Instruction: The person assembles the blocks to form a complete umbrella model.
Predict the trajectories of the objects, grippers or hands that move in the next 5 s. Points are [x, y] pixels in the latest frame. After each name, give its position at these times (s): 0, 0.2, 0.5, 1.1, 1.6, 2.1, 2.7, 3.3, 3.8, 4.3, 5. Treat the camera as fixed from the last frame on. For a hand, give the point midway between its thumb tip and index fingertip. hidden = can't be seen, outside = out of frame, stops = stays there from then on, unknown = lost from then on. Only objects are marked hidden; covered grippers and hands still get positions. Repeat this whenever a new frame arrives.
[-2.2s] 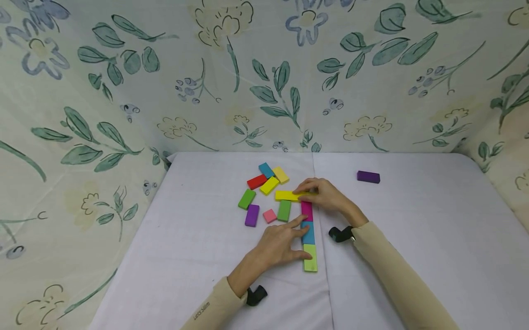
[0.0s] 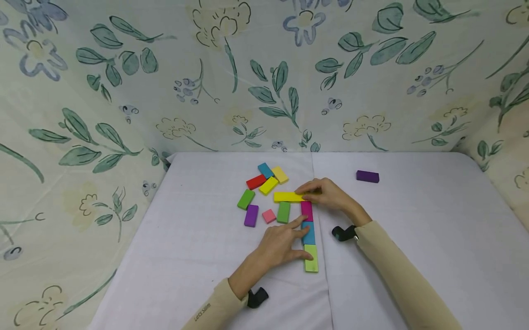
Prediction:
left hand: [316, 243] [316, 243] [316, 243] [316, 243] [316, 243] [316, 243] [316, 243] [316, 240] [304, 200] [310, 197] [311, 198]
right hand: [304, 196] [304, 196] [304, 195] [304, 196] [306, 192] [340, 179] [373, 177] stops

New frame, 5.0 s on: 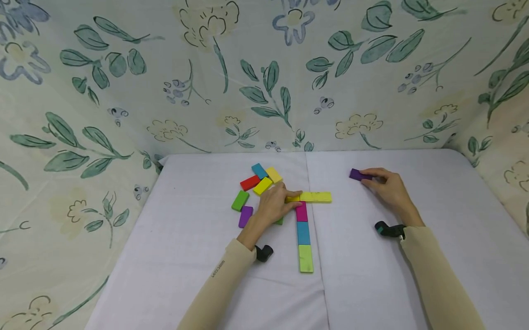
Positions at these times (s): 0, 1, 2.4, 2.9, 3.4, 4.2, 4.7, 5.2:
dark purple block: [360, 175] [358, 178] [345, 184] [337, 187] stops
right hand: [367, 177] [364, 180] [352, 186] [344, 190] [342, 191] [344, 190] [344, 185] [315, 171]

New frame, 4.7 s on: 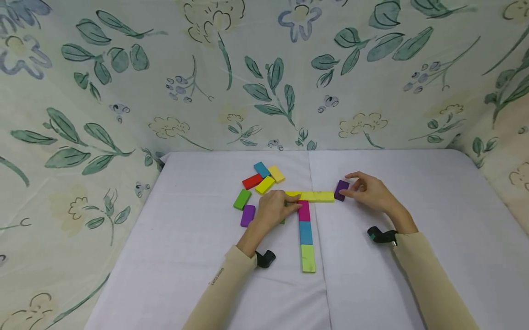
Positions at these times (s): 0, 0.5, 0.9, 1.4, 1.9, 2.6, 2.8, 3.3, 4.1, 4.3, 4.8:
pale yellow short block: [276, 173] [276, 173] [276, 173] [275, 173] [279, 172] [287, 169] [297, 164] [336, 165] [341, 171] stops
right hand: [347, 185] [319, 171] [287, 172] [278, 174] [284, 174] [292, 171] [303, 166] [342, 166] [348, 170] stops

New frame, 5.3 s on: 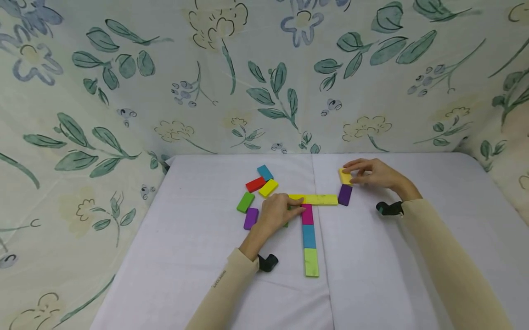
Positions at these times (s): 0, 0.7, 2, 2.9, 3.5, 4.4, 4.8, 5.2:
right hand: [352, 178] [354, 179] [355, 180] [355, 181] [355, 181] [295, 174] [278, 179] [274, 185]

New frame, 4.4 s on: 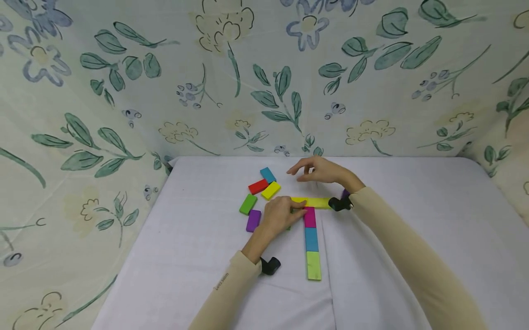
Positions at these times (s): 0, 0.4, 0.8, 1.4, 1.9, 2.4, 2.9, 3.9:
bright yellow short block: [271, 191] [271, 191] [270, 190] [273, 189] [274, 188] [287, 173] [322, 159] [332, 166]
right hand: [298, 176] [281, 181] [277, 187] [280, 189] [280, 189] [292, 173] [328, 159] [337, 166]

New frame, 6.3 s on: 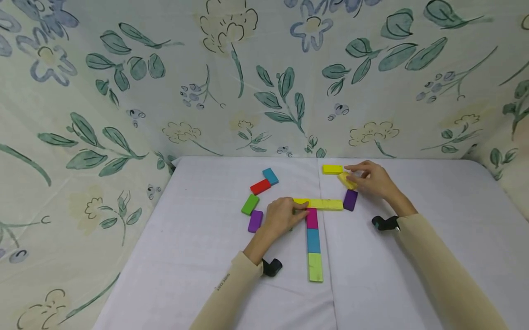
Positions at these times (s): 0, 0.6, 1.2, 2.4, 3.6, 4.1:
right hand: [351, 173] [336, 171] [334, 172] [350, 177] [358, 186] [354, 189]

